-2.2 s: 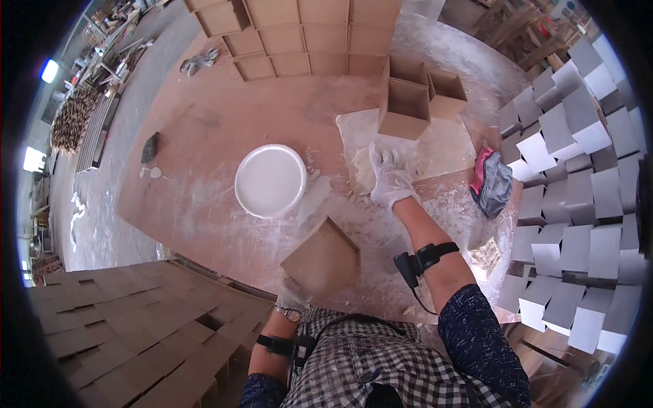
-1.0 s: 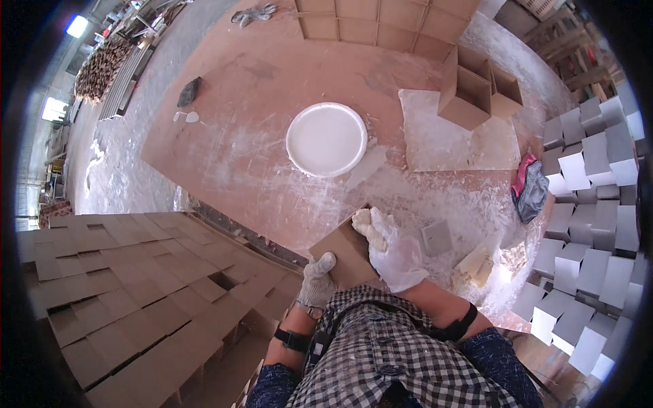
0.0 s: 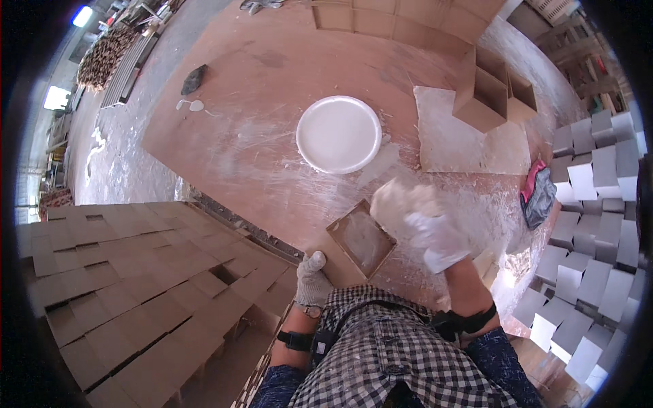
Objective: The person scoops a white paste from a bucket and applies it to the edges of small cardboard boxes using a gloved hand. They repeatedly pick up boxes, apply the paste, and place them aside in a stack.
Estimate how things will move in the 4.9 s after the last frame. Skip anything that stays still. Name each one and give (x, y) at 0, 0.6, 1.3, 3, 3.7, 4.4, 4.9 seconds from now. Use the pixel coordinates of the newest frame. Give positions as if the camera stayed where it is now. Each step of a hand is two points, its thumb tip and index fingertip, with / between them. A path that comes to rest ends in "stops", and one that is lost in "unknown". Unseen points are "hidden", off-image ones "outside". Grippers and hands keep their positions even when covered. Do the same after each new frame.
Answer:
small brown open box: (352, 246) (337, 229) (336, 228) (343, 239) (350, 230) (355, 232) (360, 233)
round paste-soaked rag pad: (402, 207) (357, 126) (382, 156) (357, 208) (445, 165) (447, 152) (447, 152)
pale yellow sponge: (489, 270) (489, 270) (489, 270) (489, 270) (489, 270) (489, 270) (473, 267)
left hand: (325, 255)/(336, 234) (309, 240)/(319, 222) (306, 239)/(317, 222) (321, 237)/(336, 219) (321, 236)/(331, 218) (316, 232)/(333, 218) (327, 230)/(336, 216)
right hand: (410, 211)/(403, 193) (361, 134)/(365, 130) (380, 162)/(379, 149) (366, 221)/(358, 204) (447, 163)/(447, 149) (499, 264)/(505, 254) (468, 270)/(484, 250)

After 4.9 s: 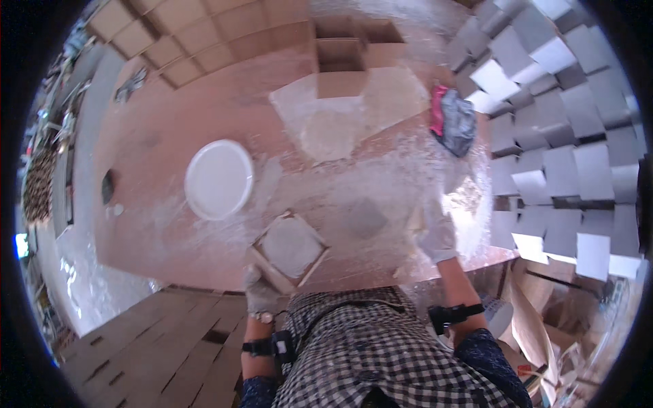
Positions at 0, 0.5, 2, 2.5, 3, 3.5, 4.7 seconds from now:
pale yellow sponge: (417, 226) (300, 227) (282, 249) (287, 267) (322, 267) (322, 263) (299, 232)
left hand: (254, 267)/(262, 248) (260, 265)/(273, 245) (257, 265)/(275, 241) stops
right hand: (417, 230)/(424, 202) (314, 242)/(309, 206) (305, 277)/(285, 263) (311, 267)/(287, 243) (333, 264)/(327, 255) (337, 265)/(328, 257) (312, 233)/(300, 225)

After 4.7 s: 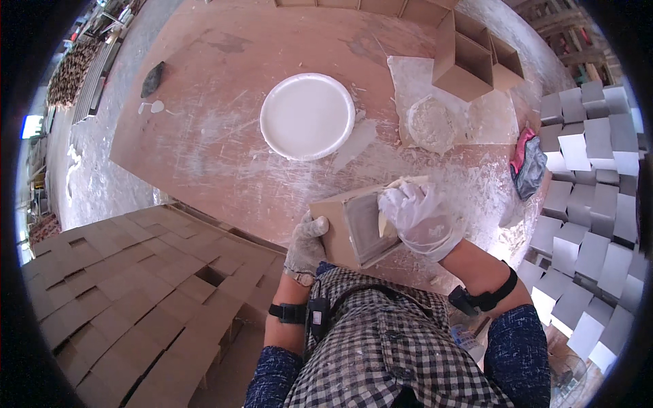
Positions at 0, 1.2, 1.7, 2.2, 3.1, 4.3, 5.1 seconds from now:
pale yellow sponge: (388, 209) (397, 200) (373, 237) (432, 207) (418, 250) (414, 259) (375, 286)
right hand: (391, 214)/(383, 201) (391, 211)/(389, 198) (373, 249)/(364, 237) (420, 224)/(416, 216) (403, 257)/(393, 225) (412, 266)/(413, 236) (379, 297)/(378, 273)

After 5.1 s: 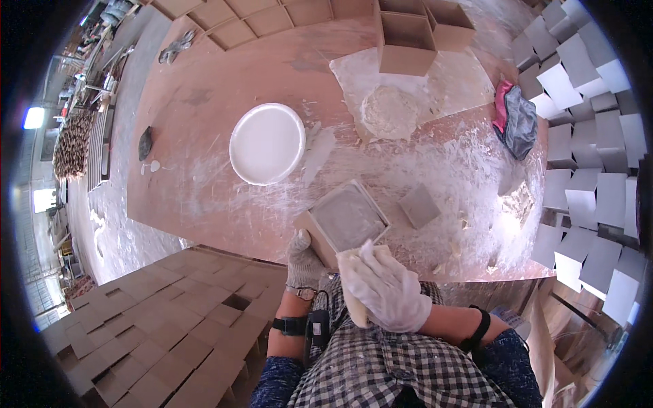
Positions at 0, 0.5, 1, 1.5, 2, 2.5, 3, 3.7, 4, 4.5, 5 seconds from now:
small brown open box: (342, 222) (341, 222) (341, 223) (341, 224) (353, 212) (336, 223) (326, 231) (339, 230) (343, 234) (334, 244) (339, 224)
round paste-soaked rag pad: (389, 112) (389, 112) (389, 112) (389, 112) (389, 112) (389, 112) (389, 112) (389, 112) (375, 112) (398, 109) (274, 127)
pale yellow sponge: (354, 287) (374, 272) (384, 264) (383, 237) (295, 254) (312, 240) (487, 210) hidden hidden hidden hidden
left hand: (305, 233)/(323, 213) (306, 232)/(325, 212) (306, 231)/(324, 209) (307, 233)/(322, 213) (317, 230)/(322, 213) (313, 229)/(328, 211) (320, 242)/(323, 218) (341, 242)/(342, 221) (339, 242)/(332, 213) (331, 262)/(333, 240) (337, 251)/(337, 231)
right hand: (363, 297)/(351, 274) (380, 272)/(378, 247) (378, 277)/(374, 245) (387, 240)/(384, 208) (334, 253)/(308, 217) (352, 241)/(324, 211) (489, 217)/(494, 190) (405, 143)/(395, 102) (386, 127)/(374, 91) (421, 115)/(408, 94) (289, 133)/(275, 107)

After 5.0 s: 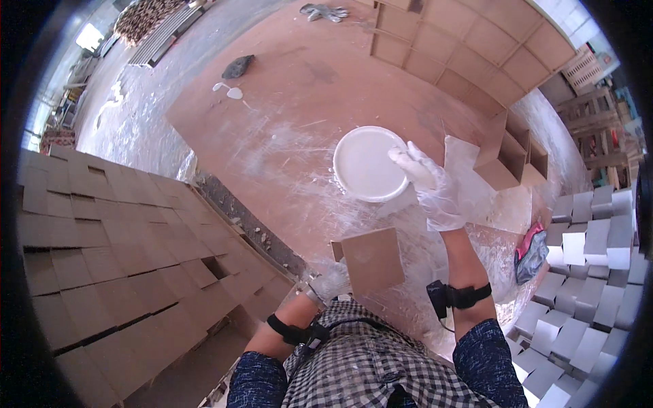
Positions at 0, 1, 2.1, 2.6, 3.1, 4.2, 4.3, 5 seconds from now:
small brown open box: (369, 260) (374, 262) (398, 250) (398, 251) stops
round paste-soaked rag pad: (408, 163) (383, 196) (429, 296) (433, 289) (442, 273) (445, 287) (450, 278) (449, 290)
left hand: (355, 281)/(363, 265) (370, 280)/(374, 262) (391, 272)/(392, 255) (396, 272)/(400, 251) (404, 274)/(407, 254) (410, 247)/(409, 240) (413, 244)/(412, 239) (412, 261)/(411, 241)
right hand: (411, 174)/(414, 148) (396, 212)/(389, 184) (419, 290)/(417, 273) (417, 284)/(412, 268) (424, 277)/(423, 260) (420, 279)/(427, 262) (423, 273)/(430, 256) (412, 293)/(423, 272)

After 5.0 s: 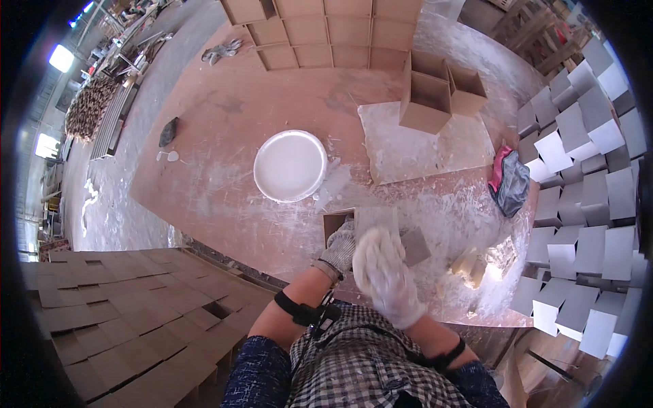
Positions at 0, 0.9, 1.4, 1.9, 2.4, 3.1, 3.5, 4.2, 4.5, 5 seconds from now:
small brown open box: (361, 231) (357, 236) (351, 255) (357, 241) (355, 243) (364, 239) (360, 242) (341, 233) (350, 240) (354, 242)
round paste-soaked rag pad: (375, 257) (394, 236) (388, 254) (385, 238) (373, 219) (386, 268) (397, 244) (368, 239) (374, 220) (371, 218)
left hand: (374, 239)/(369, 220) (369, 242)/(366, 223) (364, 256)/(374, 240) (370, 253)/(367, 231) (378, 251)/(376, 228) (382, 247)/(378, 224) (378, 247)/(375, 225) (358, 240)/(355, 225) (365, 239)/(360, 225) (366, 241)/(362, 224)
right hand: (371, 271)/(368, 247) (391, 249)/(392, 223) (382, 265)/(388, 236) (383, 251)/(379, 226) (374, 244)/(368, 218) (374, 284)/(377, 261) (388, 258)/(393, 233) (374, 259)/(365, 236) (380, 242)/(362, 224) (374, 241)/(361, 220)

